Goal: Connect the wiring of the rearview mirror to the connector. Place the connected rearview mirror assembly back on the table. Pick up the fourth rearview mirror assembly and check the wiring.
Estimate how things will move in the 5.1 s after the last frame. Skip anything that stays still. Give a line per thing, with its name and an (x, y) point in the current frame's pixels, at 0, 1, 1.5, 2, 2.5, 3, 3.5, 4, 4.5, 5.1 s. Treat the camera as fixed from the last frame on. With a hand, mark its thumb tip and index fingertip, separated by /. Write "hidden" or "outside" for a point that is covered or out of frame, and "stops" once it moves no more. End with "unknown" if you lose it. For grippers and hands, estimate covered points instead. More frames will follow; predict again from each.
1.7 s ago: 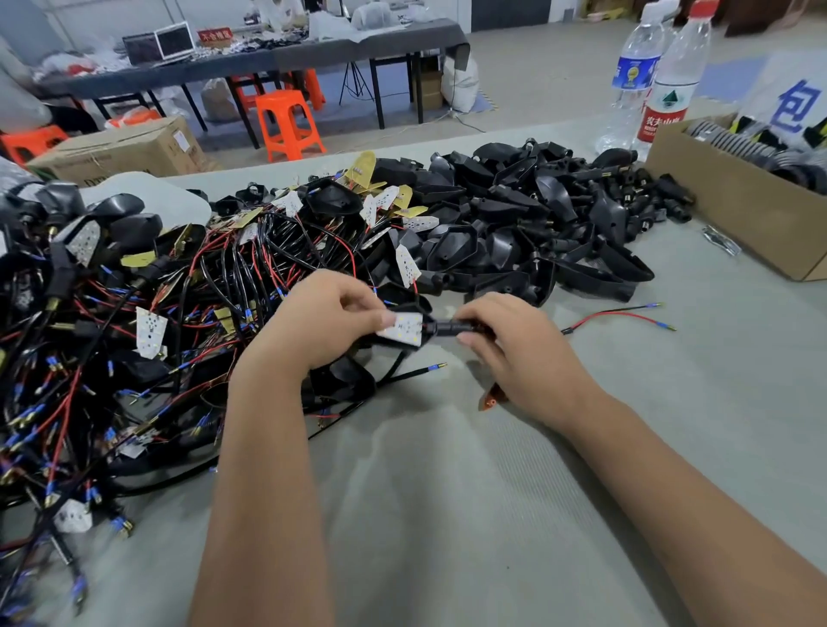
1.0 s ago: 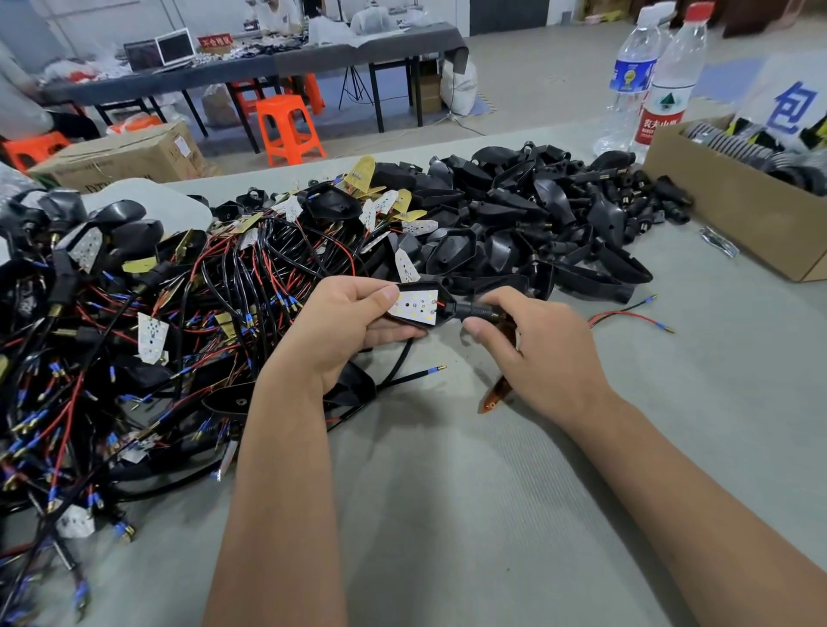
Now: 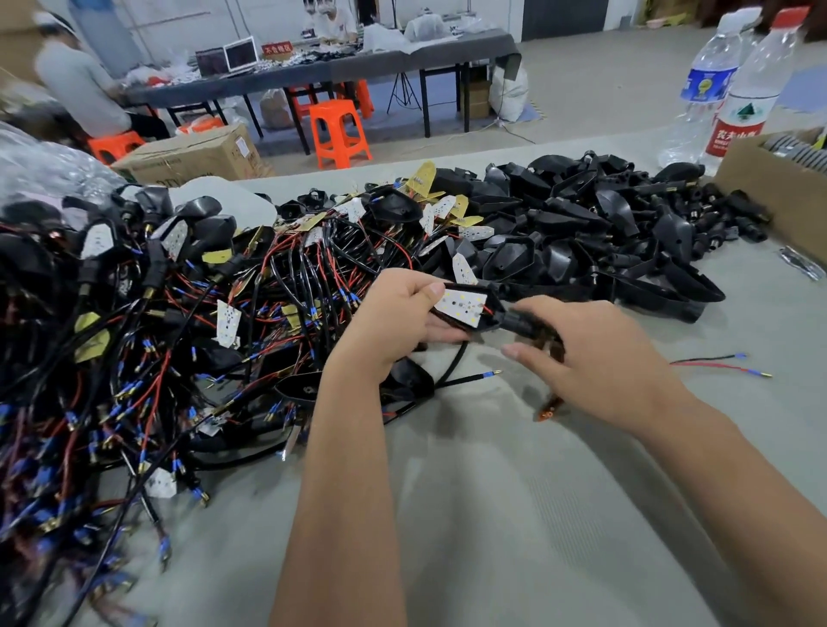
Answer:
black mirror assembly with white LED board and wires: (465, 308) (151, 281) (223, 269) (199, 263) stops
empty black plastic housing: hidden hidden hidden (518, 289) (593, 343) (595, 338) (612, 298) (593, 296) stops
black plastic mirror housing: hidden hidden hidden hidden hidden hidden hidden (424, 265) (399, 261) (384, 245)
left hand: (434, 288)/(460, 300) (69, 332)/(71, 320) (159, 263)/(171, 262) (478, 272)/(488, 282) (552, 274)/(542, 295) (510, 285)/(517, 283) (521, 300)/(508, 301) (405, 280)/(393, 284) (393, 284)/(409, 270) (375, 278)/(392, 277)
right hand: (506, 344)/(511, 313) (93, 293)/(103, 240) (203, 276)/(199, 266) (507, 312)/(504, 280) (559, 284)/(564, 261) (561, 327)/(570, 313) (588, 288)/(596, 283) (427, 340)/(446, 345) (459, 313)/(468, 327) (444, 370)/(457, 359)

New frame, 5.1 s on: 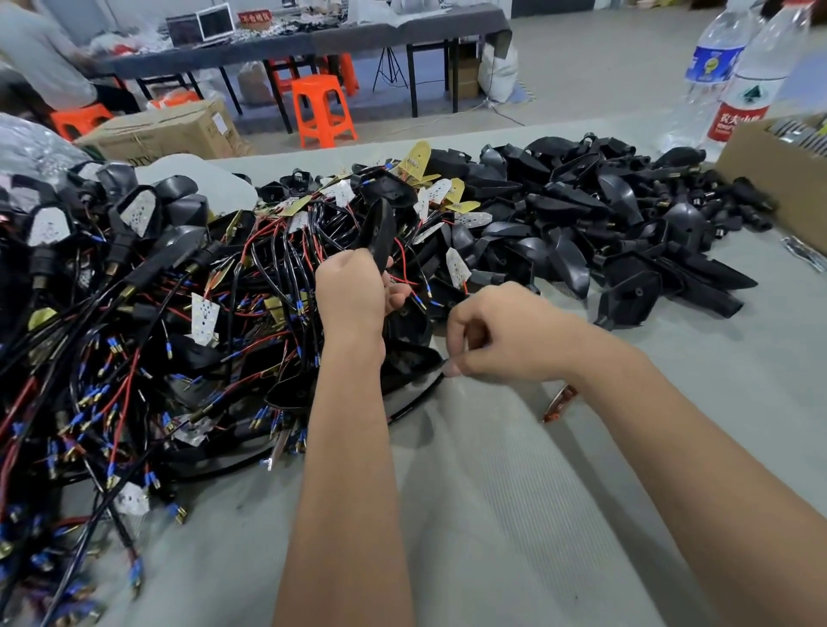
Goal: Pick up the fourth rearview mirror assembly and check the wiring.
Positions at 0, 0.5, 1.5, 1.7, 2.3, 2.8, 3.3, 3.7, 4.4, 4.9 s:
black plastic mirror housing: (377, 233) (227, 250) (320, 237) (357, 242) (311, 230) (290, 221) (306, 229) (285, 238) (304, 207) (560, 262)
white LED board with black cable: hidden hidden (357, 174) (357, 174) (357, 174) hidden hidden hidden (400, 225) (777, 152)
yellow-backed LED board with cable: hidden hidden hidden hidden (347, 248) (368, 239) (368, 290) (364, 296) hidden hidden
left hand: (368, 269)/(387, 267) (225, 283)/(233, 278) (337, 263)/(336, 264) (362, 273)/(373, 274) (322, 259)/(333, 252) (310, 237)/(321, 229) (319, 261)/(327, 254) (311, 260)/(315, 256) (323, 228)/(335, 220) (541, 282)/(545, 290)
right hand: (443, 369)/(457, 356) (286, 264)/(331, 266) (394, 299)/(411, 316) (385, 233)/(388, 269) (399, 270)/(358, 247) (413, 268)/(401, 254) (459, 292)/(464, 312) (436, 284)/(443, 300) (417, 237)/(425, 258) (732, 163)/(719, 159)

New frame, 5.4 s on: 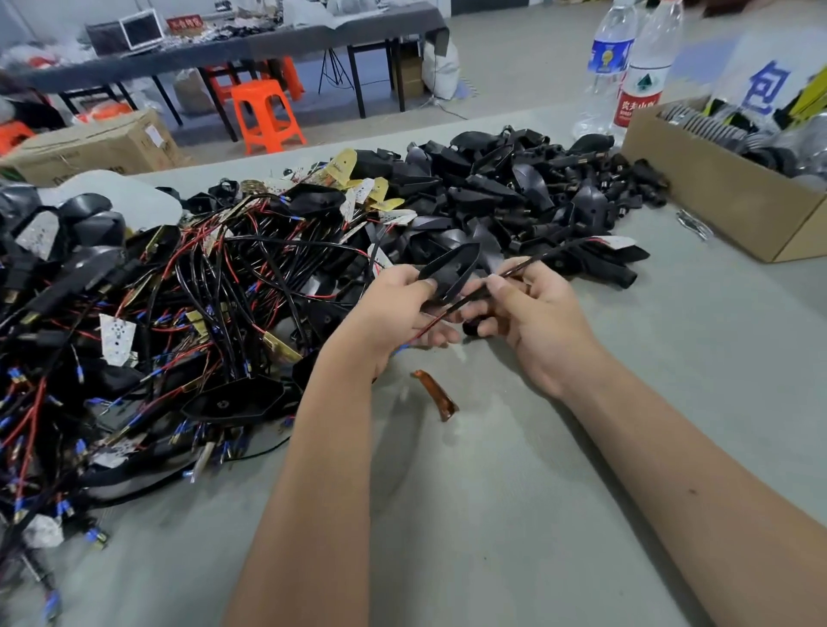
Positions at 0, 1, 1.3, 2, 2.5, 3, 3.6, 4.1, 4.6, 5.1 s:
black plastic mirror housing: (448, 270) (438, 286) (451, 288) (458, 280) (465, 275) (473, 275) (488, 271) (486, 268) (503, 258) (516, 266)
white LED board with black cable: (615, 243) (664, 264) (652, 269) (690, 303) (740, 305) (745, 339) (747, 336) (733, 338) (719, 330) (604, 246)
left hand: (430, 283)/(447, 294) (400, 296)/(433, 291) (413, 299)/(445, 292) (430, 291)/(453, 281) (431, 291)/(455, 282) (435, 288)/(446, 278) (454, 282)/(455, 287) (458, 310)/(456, 292) (445, 298)/(449, 287) (432, 300)/(430, 323)
right hand: (489, 281)/(492, 277) (521, 262)/(531, 258) (512, 263)/(517, 262) (481, 275)/(488, 261) (503, 279)/(506, 278) (486, 288)/(484, 288) (478, 288)/(485, 285) (479, 272)/(473, 288) (478, 279)/(497, 234) (506, 259)/(498, 267)

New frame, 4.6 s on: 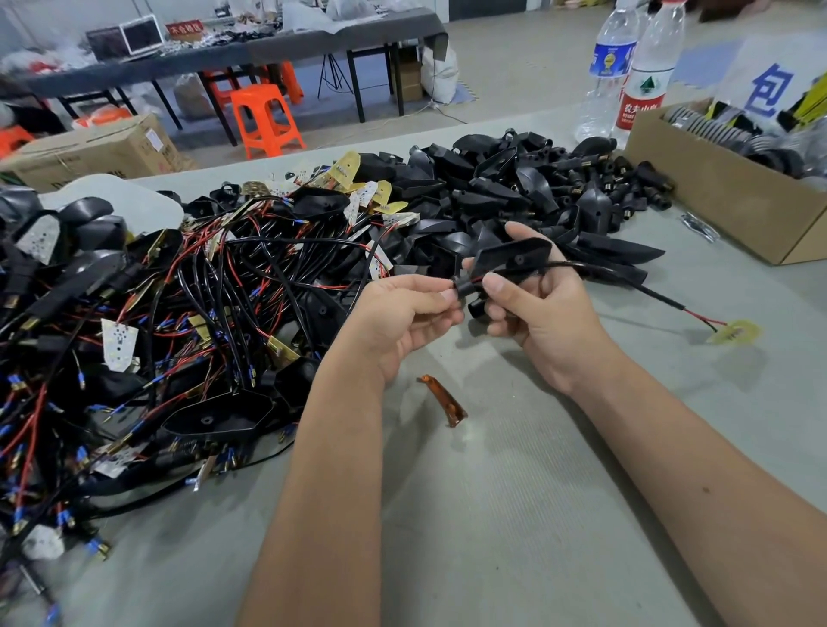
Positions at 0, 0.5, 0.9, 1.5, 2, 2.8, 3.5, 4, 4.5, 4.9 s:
black plastic mirror housing: (510, 261) (523, 269) (527, 270) (502, 269) (518, 268) (512, 269) (476, 273) (477, 278) (479, 280) (483, 278)
white LED board with black cable: (737, 334) (615, 248) (572, 251) (530, 198) (506, 231) (491, 235) (473, 265) (477, 279) (482, 277) (486, 275)
left hand: (451, 302)/(455, 291) (440, 304)/(437, 327) (442, 328)/(429, 332) (460, 302)/(470, 307) (417, 317)/(431, 326) (458, 304)/(467, 308) (453, 274)/(460, 271) (462, 289)/(438, 280) (479, 300)/(474, 301) (475, 291)/(481, 304)
right hand: (486, 283)/(503, 237) (513, 262)/(504, 270) (520, 258)/(518, 269) (505, 272)/(510, 268) (516, 272)/(520, 243) (514, 279)/(505, 237) (480, 289)/(479, 266) (482, 280)/(469, 271) (492, 283)/(479, 285) (493, 282)/(481, 280)

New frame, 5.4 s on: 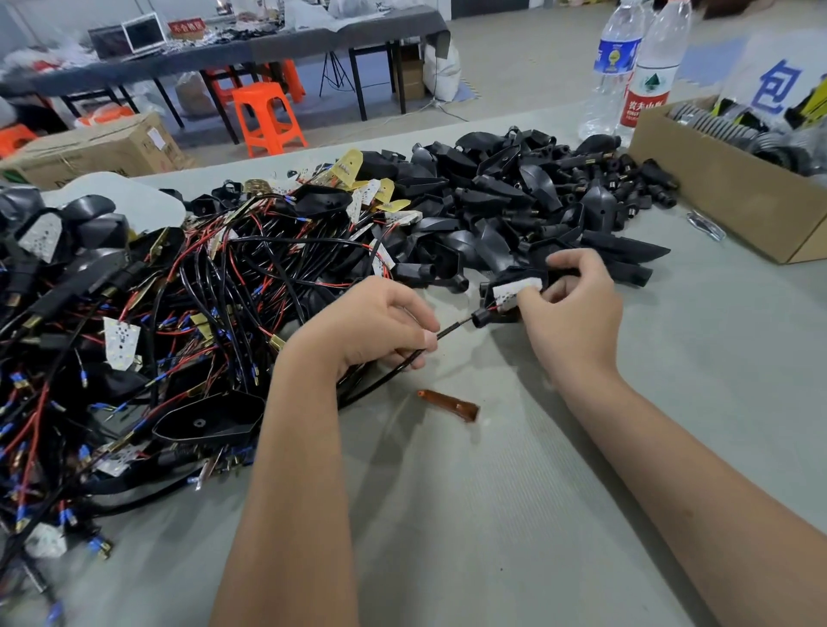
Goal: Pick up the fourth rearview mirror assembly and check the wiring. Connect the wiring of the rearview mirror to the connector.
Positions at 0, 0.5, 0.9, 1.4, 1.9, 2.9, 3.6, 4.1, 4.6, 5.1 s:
black plastic mirror housing: (519, 292) (534, 290) (514, 300) (518, 296) (571, 300) (568, 302) (528, 310) (478, 301) (493, 311) (499, 307)
white LED board with black cable: (517, 292) hidden hidden hidden (586, 302) hidden hidden (479, 309) (491, 316) (494, 312)
left hand: (427, 341)/(429, 332) (416, 380)/(423, 346) (351, 370)/(356, 353) (356, 376)/(338, 362) (352, 327)/(345, 336) (299, 314)/(300, 325) (427, 271)/(413, 260) (477, 336)/(475, 290) (495, 296)/(485, 293) (492, 304)/(487, 298)
right hand: (530, 289)/(547, 263) (436, 362)/(444, 346) (476, 315)/(482, 321) (494, 296)/(495, 303) (447, 324)/(445, 314) (466, 314)/(466, 308) (538, 267)/(537, 282) (492, 308)/(493, 311) (501, 298)/(513, 306) (500, 297)/(504, 286)

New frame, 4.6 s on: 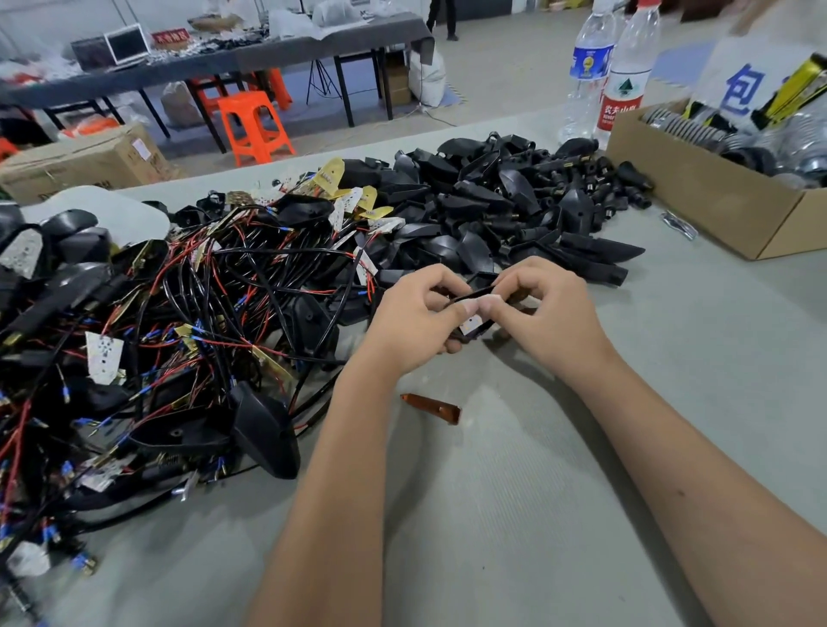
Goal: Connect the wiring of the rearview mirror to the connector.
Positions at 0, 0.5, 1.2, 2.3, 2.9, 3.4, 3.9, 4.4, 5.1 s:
black plastic mirror housing: (474, 314) (480, 310) (509, 289) (511, 426) (479, 488) (491, 476) (500, 478) (524, 470) (528, 492)
white LED board with black cable: (472, 319) (474, 315) (514, 290) (512, 438) (461, 510) (474, 510) (468, 513) (525, 529) (536, 563)
short black connector stalk: hidden hidden hidden hidden hidden (629, 172) hidden hidden (486, 272)
left hand: (476, 299)/(466, 296) (473, 308)/(467, 301) (308, 332)/(291, 348) (516, 235)/(527, 250) (515, 263)/(530, 270) (460, 259)/(476, 245) (416, 248)/(416, 240) (423, 256)/(434, 261) (443, 277)/(463, 277)
right hand: (481, 301)/(493, 308) (480, 300)/(484, 289) (529, 272)/(540, 281) (506, 331)/(561, 335) (592, 208)/(601, 205) (623, 192)/(647, 144) (429, 313)/(460, 345) (471, 298)/(466, 299) (483, 287)/(481, 263)

